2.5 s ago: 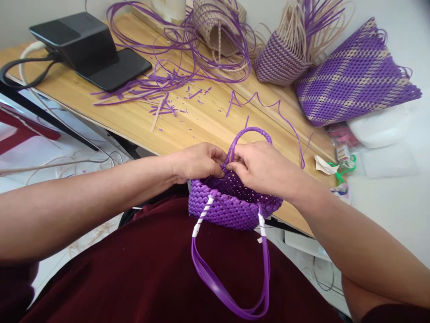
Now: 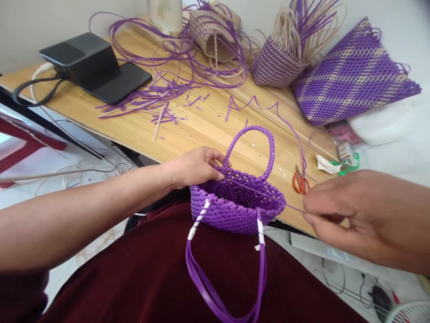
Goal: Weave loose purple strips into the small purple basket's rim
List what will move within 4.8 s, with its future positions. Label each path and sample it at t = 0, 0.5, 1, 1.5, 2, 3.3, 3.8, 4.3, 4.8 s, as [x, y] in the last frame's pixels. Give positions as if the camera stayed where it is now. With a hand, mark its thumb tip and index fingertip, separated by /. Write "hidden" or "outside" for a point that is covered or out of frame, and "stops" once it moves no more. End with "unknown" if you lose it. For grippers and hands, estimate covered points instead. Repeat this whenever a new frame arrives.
small purple woven basket: [235, 201] [229, 204] [232, 207] [230, 210] [228, 205] [233, 203] [235, 209] [232, 206] [230, 208]
thin purple weaving strip: [263, 193] [239, 187] [232, 189] [230, 183] [233, 181] [212, 177] [218, 183] [203, 188] [203, 196]
left hand: [225, 181]/[233, 171] [225, 184]/[223, 180] [238, 165]/[225, 180] [228, 184]/[219, 184] [232, 184]/[219, 179] [208, 178]/[206, 179] [206, 196]/[202, 207] [196, 190]/[198, 194] [204, 186]/[202, 195]
right hand: [319, 210]/[349, 227] [254, 195]/[272, 207] [254, 190]/[256, 184] [250, 197]/[248, 205] unknown

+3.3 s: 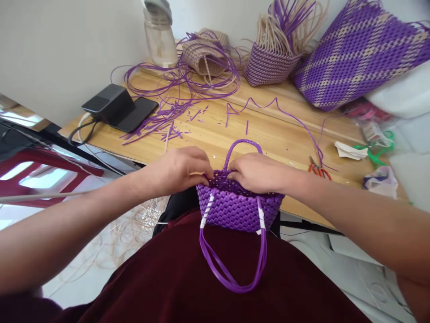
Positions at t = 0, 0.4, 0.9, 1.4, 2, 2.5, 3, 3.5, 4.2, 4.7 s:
thin purple weaving strip: [216, 179] [222, 184] [209, 191] [210, 197] [210, 199] [222, 199] [222, 177] [229, 194] [236, 189] [240, 208]
left hand: [211, 180]/[210, 182] [211, 197]/[209, 208] [201, 192]/[203, 196] [207, 188]/[207, 196] [208, 195]/[206, 204] [207, 197]/[205, 200] [200, 182]/[196, 185] [206, 192]/[204, 193] [210, 195]/[213, 198] [213, 204]/[216, 220]
right hand: [231, 176]/[237, 179] [230, 175]/[231, 179] [233, 179]/[234, 182] [231, 179]/[233, 184] [224, 182]/[228, 182] [229, 181]/[232, 187] [225, 178]/[235, 183] [225, 177]/[222, 179] [219, 187]/[216, 188] [219, 171]/[219, 177]

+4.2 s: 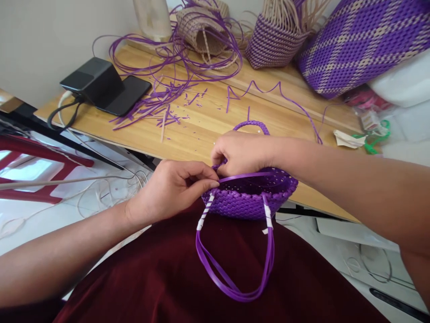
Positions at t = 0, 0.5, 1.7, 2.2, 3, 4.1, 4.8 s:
small purple woven basket: [246, 192] [241, 191] [258, 190] [253, 189] [258, 177] [268, 170] [279, 184]
thin purple weaving strip: [242, 177] [246, 196] hidden hidden hidden hidden hidden
left hand: [216, 183]/[219, 185] [218, 192]/[221, 208] [256, 200]/[262, 210] [238, 168]/[231, 163] [249, 156]/[248, 149] [258, 143]/[259, 139] [271, 157]/[280, 151]
right hand: [223, 175]/[220, 176] [227, 156]/[226, 163] [279, 218]/[272, 214] [285, 209]/[279, 206] [295, 192]/[291, 190] [295, 197]/[294, 195] [336, 183]/[331, 169]

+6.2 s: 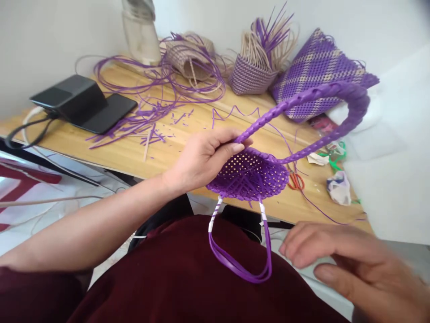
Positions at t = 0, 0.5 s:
small purple woven basket: [249, 174] [258, 133]
left hand: [243, 145]/[251, 146] [245, 140]/[257, 132]
right hand: [313, 270]/[304, 268] [268, 213]/[261, 221]

